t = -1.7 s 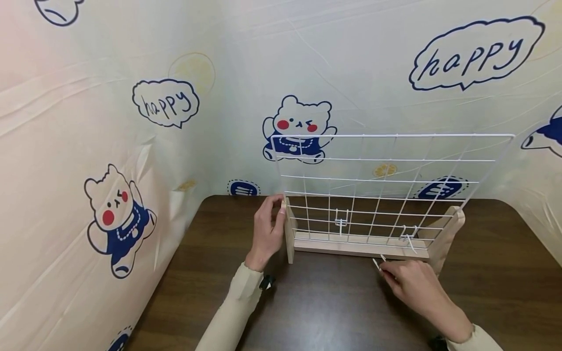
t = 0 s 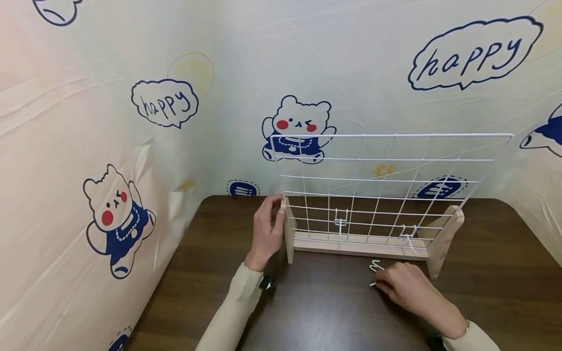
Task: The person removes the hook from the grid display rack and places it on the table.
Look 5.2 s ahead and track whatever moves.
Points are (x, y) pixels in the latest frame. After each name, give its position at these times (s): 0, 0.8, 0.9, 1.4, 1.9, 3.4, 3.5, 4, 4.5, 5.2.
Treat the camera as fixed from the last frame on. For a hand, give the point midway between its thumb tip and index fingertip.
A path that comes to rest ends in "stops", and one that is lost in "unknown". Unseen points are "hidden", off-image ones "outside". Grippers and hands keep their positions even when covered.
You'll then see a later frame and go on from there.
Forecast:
white metal hook: (377, 271) (377, 273) (377, 273) (378, 273) (377, 284) stops
right hand: (370, 287) (372, 288) (372, 288) (370, 284) (366, 273) (352, 253) (351, 253) (345, 243) (334, 238) (331, 235)

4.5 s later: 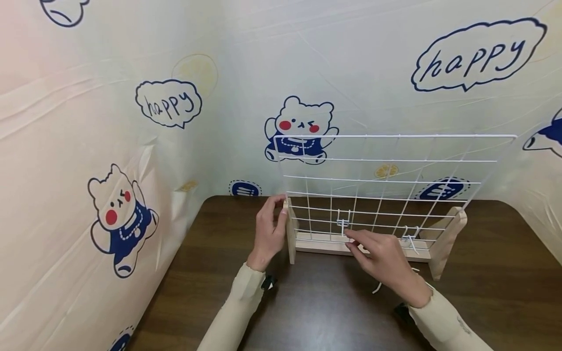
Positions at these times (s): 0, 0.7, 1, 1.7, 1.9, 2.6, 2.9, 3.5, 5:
white metal hook: (343, 221) (343, 221) (343, 221) (344, 221) (344, 219) (343, 218) (344, 222) (350, 232) (362, 251)
right hand: (337, 239) (333, 236) (333, 236) (335, 234) (335, 232) (335, 232) (336, 235) (343, 245) (357, 263)

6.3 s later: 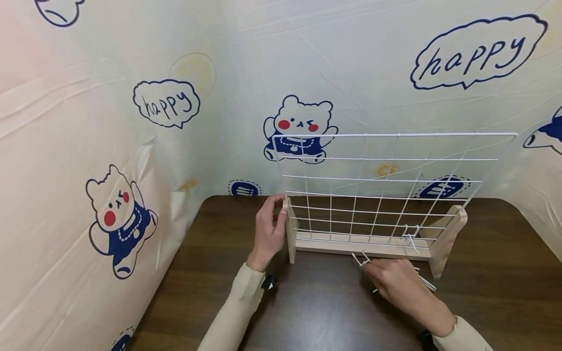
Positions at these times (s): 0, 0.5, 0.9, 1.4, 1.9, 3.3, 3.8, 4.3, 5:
white metal hook: (362, 260) (360, 263) (355, 265) (353, 267) (353, 269) (354, 274) stops
right hand: (360, 273) (361, 276) (357, 276) (352, 281) (352, 285) (350, 293) (349, 296) (346, 294) (353, 281)

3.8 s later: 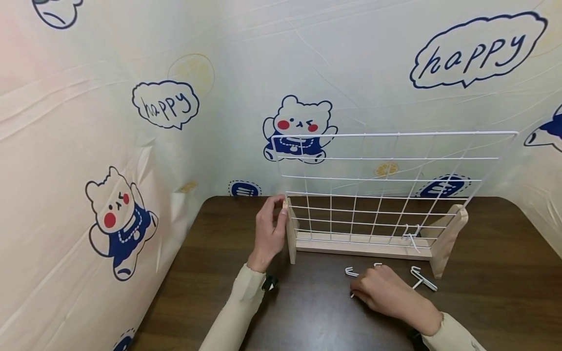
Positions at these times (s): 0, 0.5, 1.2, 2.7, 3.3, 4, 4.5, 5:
right hand: (349, 296) (346, 294) (354, 281) (384, 258) (397, 252) (406, 246) stops

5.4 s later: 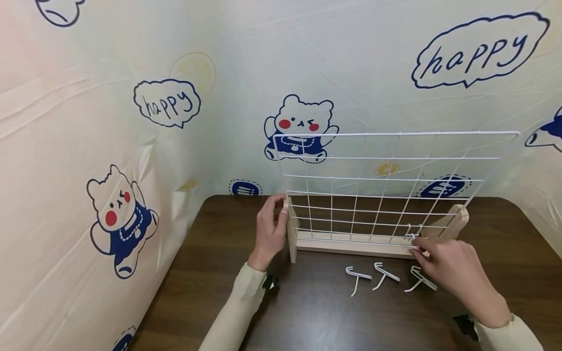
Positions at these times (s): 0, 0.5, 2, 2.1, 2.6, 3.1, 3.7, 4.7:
white metal hook: (412, 235) (412, 235) (412, 230) (412, 230) (405, 235) (395, 239) (385, 244) (352, 257)
right hand: (405, 249) (408, 252) (411, 240) (411, 240) (406, 246) (395, 251) (386, 256) (354, 267)

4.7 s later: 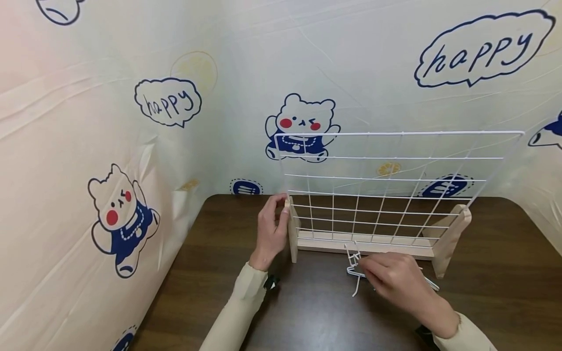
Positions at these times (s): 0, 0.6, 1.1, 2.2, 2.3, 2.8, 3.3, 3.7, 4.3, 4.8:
white metal hook: (354, 257) (339, 263) (336, 264) (329, 269) (328, 269) (327, 275) (326, 277) stops
right hand: (355, 267) (341, 272) (338, 274) (331, 281) (331, 281) (329, 289) (325, 297) stops

